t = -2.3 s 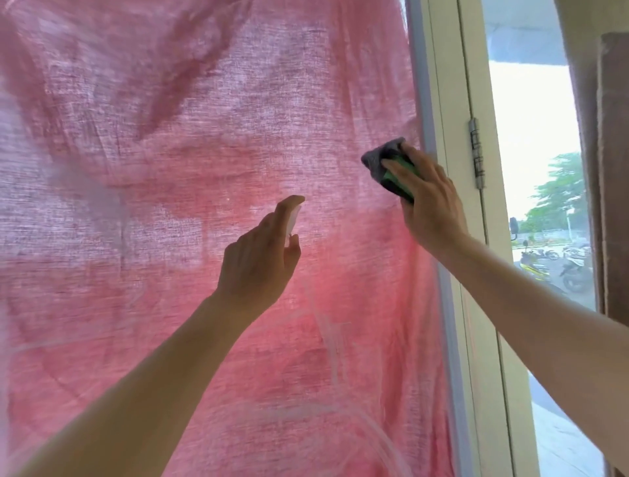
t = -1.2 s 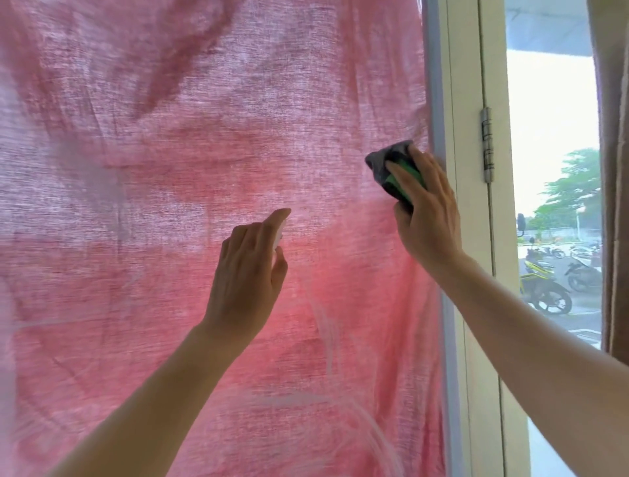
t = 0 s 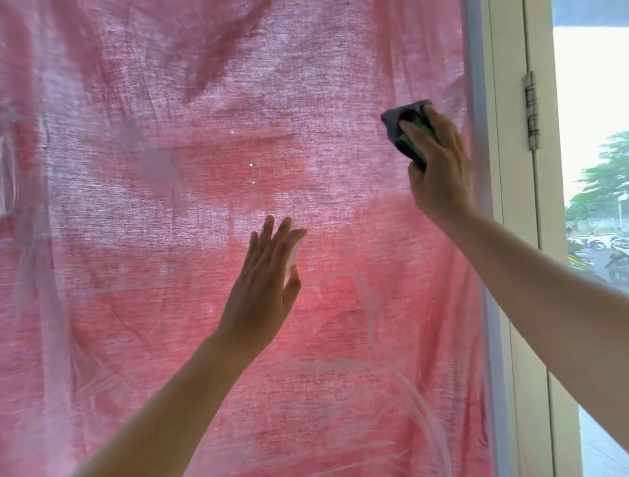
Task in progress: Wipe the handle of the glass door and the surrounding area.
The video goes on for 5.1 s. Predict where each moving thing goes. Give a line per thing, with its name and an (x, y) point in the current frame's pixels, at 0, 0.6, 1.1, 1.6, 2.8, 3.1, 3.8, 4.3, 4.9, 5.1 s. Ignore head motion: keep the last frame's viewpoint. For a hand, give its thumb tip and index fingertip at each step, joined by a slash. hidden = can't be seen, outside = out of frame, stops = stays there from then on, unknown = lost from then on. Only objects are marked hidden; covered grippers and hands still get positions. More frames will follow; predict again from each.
grey and green cleaning cloth: (410, 130) (358, 324) (350, 148) (309, 264) (240, 200) (254, 312) (246, 76) (192, 246) (193, 236) (193, 163)
small translucent spray bottle: (293, 256) (292, 264) (291, 264) (254, 270) (186, 250) (168, 255) (145, 242) (124, 255) (113, 250) (107, 239)
left hand: (295, 269)/(302, 230) (294, 278)/(304, 238) (296, 277)/(303, 236) (263, 287)/(266, 242) (197, 263)/(194, 220) (177, 268)/(175, 222) (159, 257)/(153, 211) (141, 269)/(130, 224) (130, 263)/(122, 219) (122, 254)/(114, 208)
right hand: (417, 162)/(406, 124) (366, 349)/(344, 325) (363, 180)/(347, 144) (319, 288)/(299, 265) (257, 230)/(230, 201) (279, 336)/(236, 318) (261, 111)/(247, 73) (209, 277)/(180, 249) (212, 267)/(180, 232) (212, 200)/(185, 159)

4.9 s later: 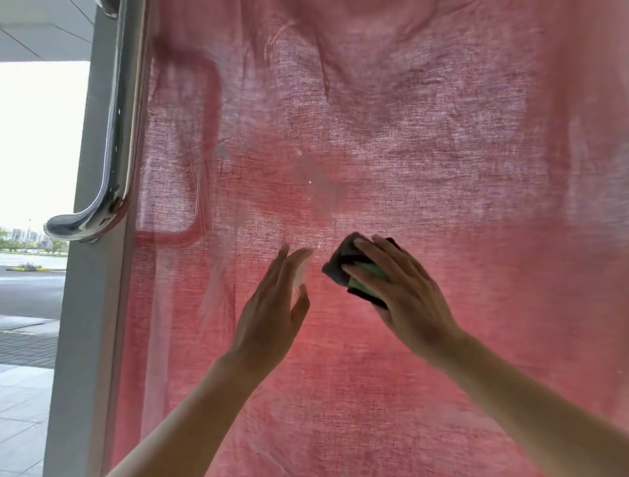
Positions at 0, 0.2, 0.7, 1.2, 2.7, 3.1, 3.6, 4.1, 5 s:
grey and green cleaning cloth: (356, 267) (361, 198) (343, 95) (302, 260) (275, 237) (296, 131) (239, 105) (237, 232) (215, 135)
small translucent spray bottle: (300, 275) (295, 265) (273, 258) (260, 257) (218, 207) (212, 207) (186, 226) (189, 224) (175, 229)
left hand: (308, 288)/(313, 248) (303, 279)/(307, 238) (283, 275)/(287, 232) (272, 270)/(271, 229) (228, 222)/(226, 178) (222, 222)/(220, 179) (197, 241)/(197, 198) (200, 238)/(198, 198) (188, 242)/(186, 202)
right hand: (368, 298)/(349, 262) (372, 233)/(356, 195) (353, 123)/(342, 90) (319, 289)/(294, 260) (293, 264)/(262, 238) (314, 165)/(293, 129) (259, 132)/(238, 106) (255, 257)/(224, 236) (236, 156)/(212, 137)

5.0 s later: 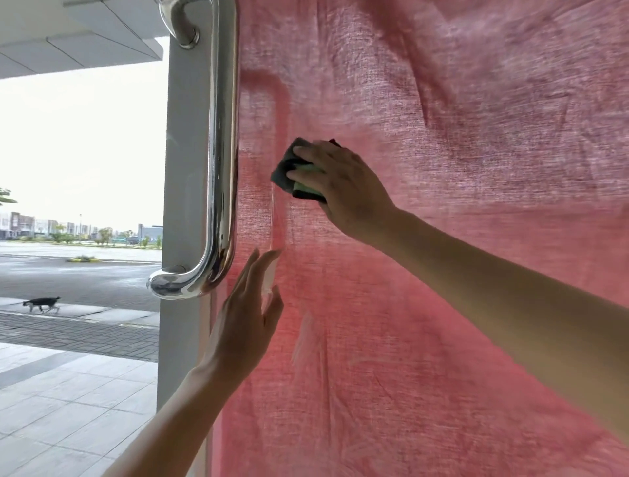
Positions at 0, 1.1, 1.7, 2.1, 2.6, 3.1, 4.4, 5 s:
grey and green cleaning cloth: (300, 170) (286, 131) (295, 271) (271, 142) (225, 135) (244, 282) (261, 354) (307, 234)
small translucent spray bottle: (268, 278) (259, 266) (246, 291) (250, 302) (245, 303) (236, 340) (211, 383) (222, 370)
left hand: (280, 289)/(279, 249) (268, 278)/(268, 239) (258, 296)/(253, 261) (260, 311)/(256, 274) (257, 311)/(255, 274) (249, 348)/(243, 310) (225, 387)/(219, 351) (234, 376)/(227, 341)
right hand: (321, 191)/(296, 173) (303, 153)/(289, 125) (321, 292)/(292, 274) (286, 164)/(271, 136) (243, 143)/(225, 118) (258, 283)/(233, 278) (281, 380)/(250, 358) (322, 259)/(303, 226)

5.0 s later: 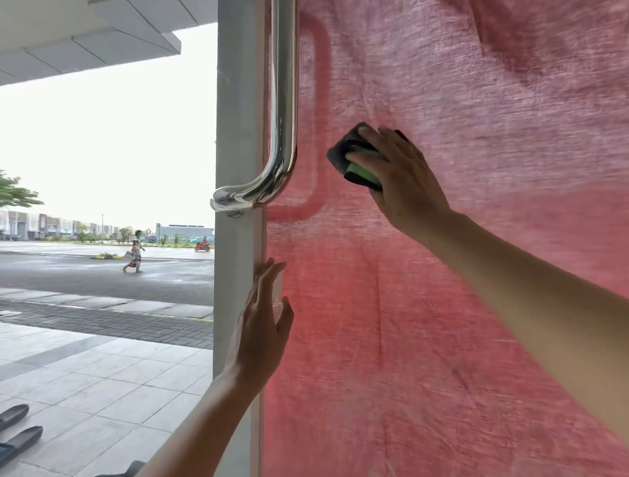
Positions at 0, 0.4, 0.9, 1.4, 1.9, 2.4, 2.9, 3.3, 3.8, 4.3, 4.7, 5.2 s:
grey and green cleaning cloth: (359, 157) (323, 235) (439, 277) (482, 288) (490, 302) (427, 295) (402, 397) (391, 245) (352, 403) (390, 271) (344, 223) (347, 385)
small translucent spray bottle: (278, 289) (283, 293) (277, 332) (383, 383) (384, 388) (311, 360) (296, 367) (285, 362) (281, 363) (279, 359) stops
left hand: (288, 298)/(283, 260) (292, 302)/(291, 267) (290, 341)/(287, 302) (390, 395)/(387, 353) (393, 404)/(389, 359) (320, 368)/(318, 331) (304, 376)/(304, 340) (293, 370)/(291, 335) (290, 372)/(288, 338) (287, 369)/(285, 333) (285, 366)/(282, 330) (284, 365)/(283, 330)
right hand: (372, 183)/(354, 149) (343, 261)/(317, 235) (452, 318)/(429, 272) (492, 321)/(475, 279) (508, 337)/(483, 294) (441, 323)/(423, 287) (435, 422)/(391, 399) (407, 274)/(387, 240) (372, 423)/(340, 409) (413, 301)/(384, 267) (359, 251)/(340, 222) (373, 415)/(335, 390)

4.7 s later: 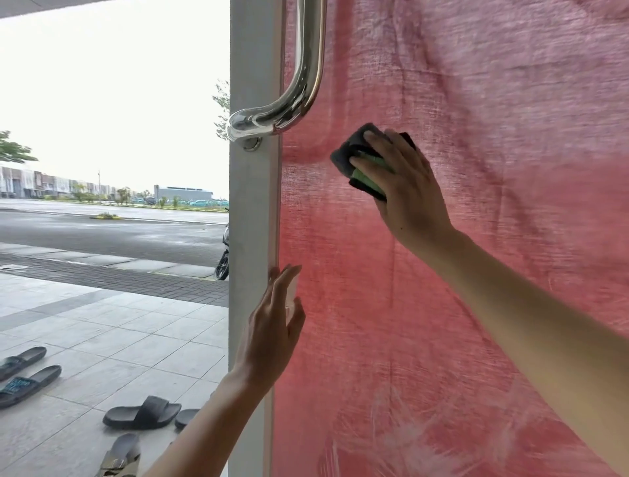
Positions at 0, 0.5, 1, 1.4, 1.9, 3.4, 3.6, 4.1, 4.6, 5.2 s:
grey and green cleaning cloth: (364, 160) (358, 320) (379, 166) (336, 200) (379, 183) (325, 298) (361, 198) (385, 212) (392, 386) (496, 190)
small translucent spray bottle: (292, 290) (292, 291) (271, 245) (271, 238) (273, 238) (284, 285) (309, 288) (324, 295) (335, 299) (390, 298)
left hand: (300, 299)/(299, 264) (299, 298)/(299, 264) (278, 253)/(276, 218) (278, 245)/(277, 213) (282, 245)/(280, 212) (291, 292)/(292, 259) (313, 293)/(317, 262) (332, 303)/(331, 269) (342, 308)/(346, 274) (393, 307)/(404, 272)
right hand: (377, 191)/(360, 158) (382, 348)/(347, 324) (391, 200)/(373, 162) (354, 224)/(331, 197) (397, 217)/(374, 178) (343, 315)/(313, 302) (386, 217)/(354, 196) (409, 234)/(379, 209) (406, 408)/(378, 394) (515, 221)/(492, 184)

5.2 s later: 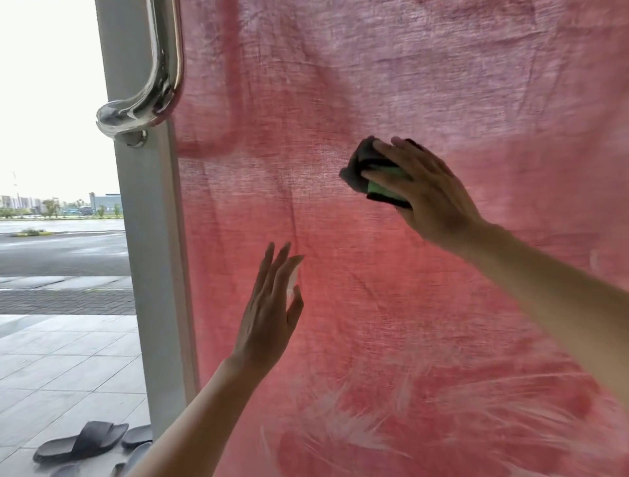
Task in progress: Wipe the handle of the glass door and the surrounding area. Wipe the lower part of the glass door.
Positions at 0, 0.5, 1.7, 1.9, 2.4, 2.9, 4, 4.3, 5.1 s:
grey and green cleaning cloth: (375, 172) (375, 227) (401, 185) (383, 284) (439, 261) (482, 163) (564, 147) (538, 217) (589, 212)
small translucent spray bottle: (292, 280) (315, 274) (329, 279) (339, 284) (374, 301) (409, 303) (431, 331) (433, 331) (508, 345)
left hand: (297, 288)/(301, 254) (319, 282)/(322, 247) (331, 290)/(338, 252) (341, 293)/(350, 256) (374, 311)/(387, 275) (407, 316)/(422, 277) (432, 342)/(446, 305) (433, 341)/(447, 304) (506, 354)/(528, 317)
right hand: (395, 198)/(370, 167) (392, 248)/(369, 225) (413, 210)/(397, 181) (401, 308)/(372, 288) (466, 283)/(431, 264) (497, 188)/(477, 164) (582, 176)/(557, 149) (551, 236)/(531, 219) (599, 229)/(575, 214)

